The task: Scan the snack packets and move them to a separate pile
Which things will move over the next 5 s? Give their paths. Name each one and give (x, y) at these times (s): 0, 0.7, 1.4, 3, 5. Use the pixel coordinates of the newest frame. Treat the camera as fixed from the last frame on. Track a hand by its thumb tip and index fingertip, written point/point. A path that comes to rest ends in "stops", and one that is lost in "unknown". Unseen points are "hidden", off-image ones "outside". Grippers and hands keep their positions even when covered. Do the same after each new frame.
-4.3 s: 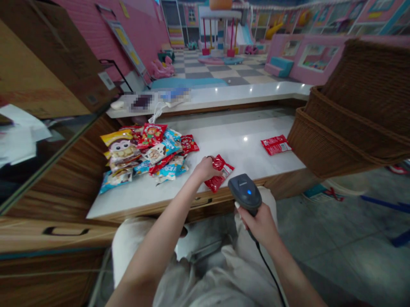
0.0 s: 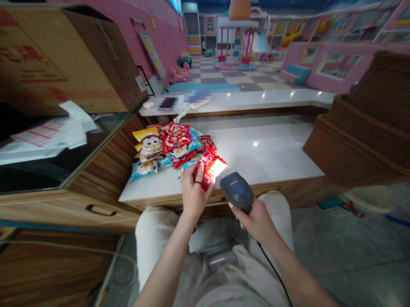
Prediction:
gray handheld barcode scanner: (237, 191) (242, 194) (239, 205) (236, 207) hidden
red snack packet: (211, 165) (181, 137) (172, 136) (179, 134) (220, 180)
left hand: (210, 181)/(204, 164) (185, 148)/(172, 134) (184, 201)/(183, 196) (181, 135)/(172, 126) (219, 191)/(215, 173)
right hand: (231, 205)/(238, 214) (234, 205)/(241, 216) (229, 219)/(238, 230) (228, 222)/(236, 232) unknown

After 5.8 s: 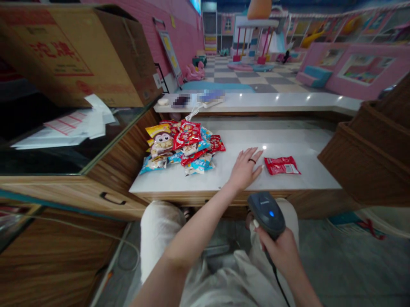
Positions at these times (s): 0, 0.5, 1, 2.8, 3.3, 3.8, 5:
gray handheld barcode scanner: hidden (253, 211) hidden (260, 211) (280, 210) (258, 208) (254, 210)
red snack packet: (188, 134) (188, 134) (183, 135) (243, 163) (278, 156) stops
left hand: (260, 166)/(262, 151) (190, 144)/(190, 131) (181, 138)/(183, 137) (243, 170)/(243, 158) (284, 168)/(281, 153) (213, 154)/(213, 140) (189, 145)/(189, 145)

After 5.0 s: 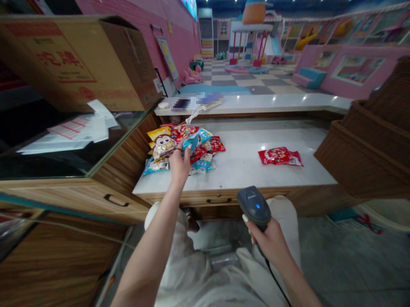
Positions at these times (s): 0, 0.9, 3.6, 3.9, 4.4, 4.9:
gray handheld barcode scanner: (254, 206) (242, 198) (254, 201) (252, 199) (249, 194) (251, 196)
light blue snack packet: (190, 144) (226, 166) (269, 153) stops
red snack packet: (198, 154) (198, 154) (188, 150) (221, 165) (226, 168) (226, 169)
left hand: (190, 146)/(190, 146) (220, 161)/(222, 162) (187, 150)/(185, 146) (214, 159)/(215, 160) (219, 164)/(221, 165) (220, 164)/(222, 165)
right hand: (243, 217)/(251, 230) (237, 211)/(239, 214) (246, 215)/(253, 228) (244, 212)/(248, 221) (242, 207)/(246, 215) (242, 209)/(246, 215)

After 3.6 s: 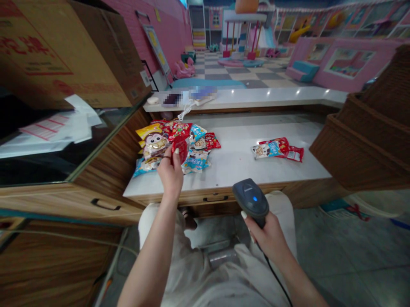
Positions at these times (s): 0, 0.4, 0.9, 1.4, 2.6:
gray handheld barcode scanner: (251, 200) (249, 198) (247, 193) (248, 194) (270, 196)
red snack packet: (180, 150) (217, 164) (221, 168) (222, 168) (266, 145)
left hand: (180, 149)/(178, 145) (209, 158)/(210, 159) (215, 162)/(216, 163) (216, 163)/(218, 163) (254, 156)/(255, 141)
right hand: (243, 215)/(251, 228) (241, 212)/(246, 220) (239, 207)/(244, 214) (240, 208)/(243, 214) (260, 207)/(263, 216)

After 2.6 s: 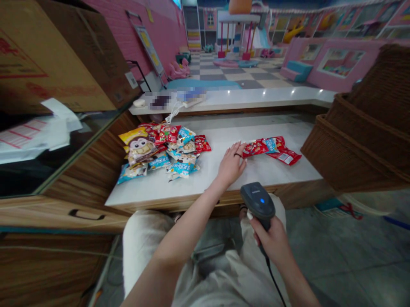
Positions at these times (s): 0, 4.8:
gray handheld barcode scanner: (258, 202) (215, 204)
red snack packet: (254, 148) (243, 148)
light blue snack packet: (185, 158) (195, 167)
left hand: (243, 160)/(244, 143) (188, 166)/(195, 163)
right hand: (248, 215)/(251, 224) (211, 220)/(210, 217)

